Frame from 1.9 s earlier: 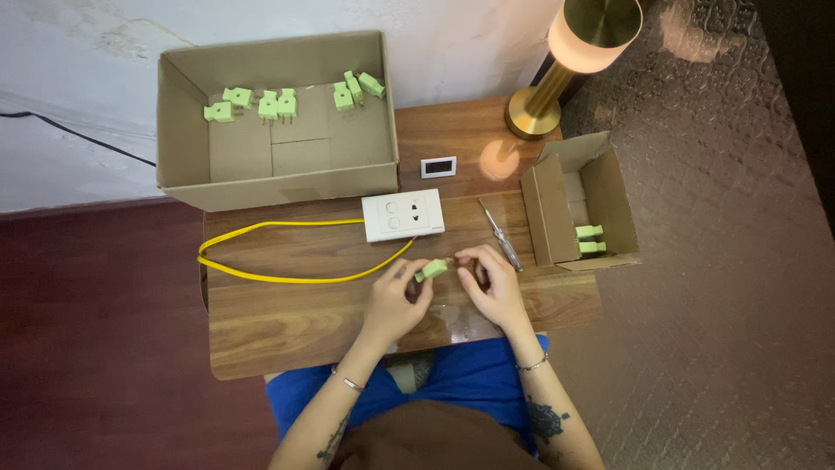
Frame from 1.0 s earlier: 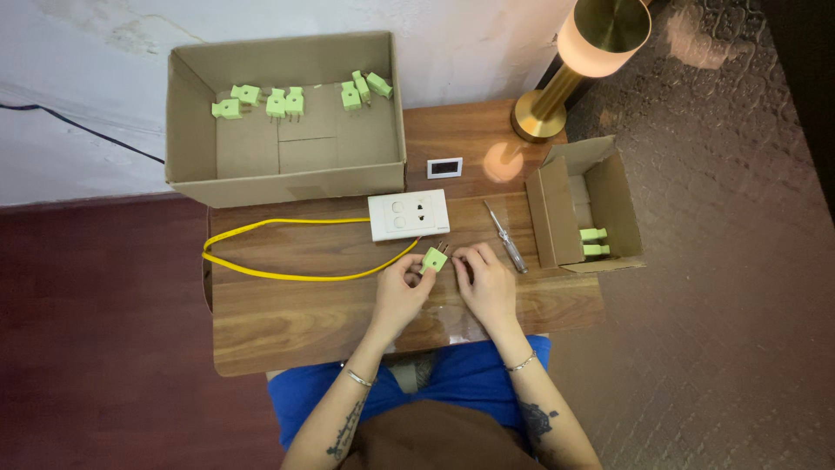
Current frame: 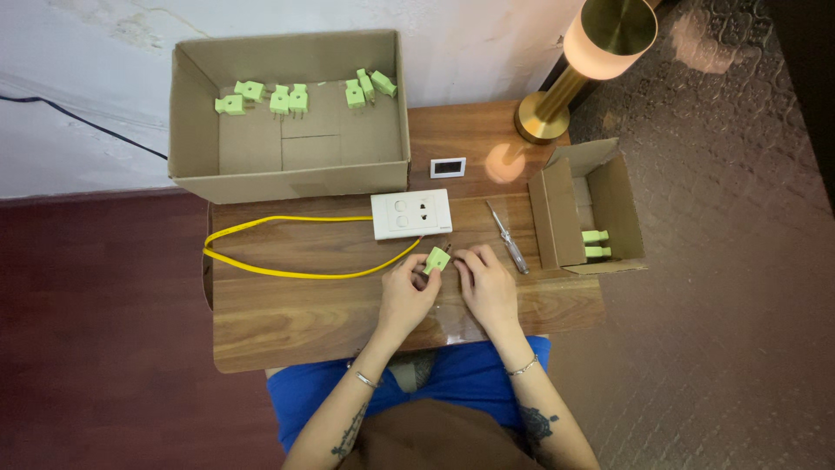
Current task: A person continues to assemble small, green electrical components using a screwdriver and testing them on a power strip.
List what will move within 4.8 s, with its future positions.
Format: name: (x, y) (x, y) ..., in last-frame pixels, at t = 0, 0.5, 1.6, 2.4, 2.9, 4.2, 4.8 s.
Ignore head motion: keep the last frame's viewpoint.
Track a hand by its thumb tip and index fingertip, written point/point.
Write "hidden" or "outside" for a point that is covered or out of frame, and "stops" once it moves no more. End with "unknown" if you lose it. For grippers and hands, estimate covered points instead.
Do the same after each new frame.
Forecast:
clear-handled tester screwdriver: (509, 239) (509, 239) (509, 239) (487, 273) (474, 289) (473, 283) (471, 283)
right hand: (457, 264)/(457, 260) (452, 268)/(454, 267) (465, 258)/(477, 248) (490, 284)/(491, 276) (484, 302)/(478, 291) (486, 293)/(488, 279) (479, 296)/(479, 283)

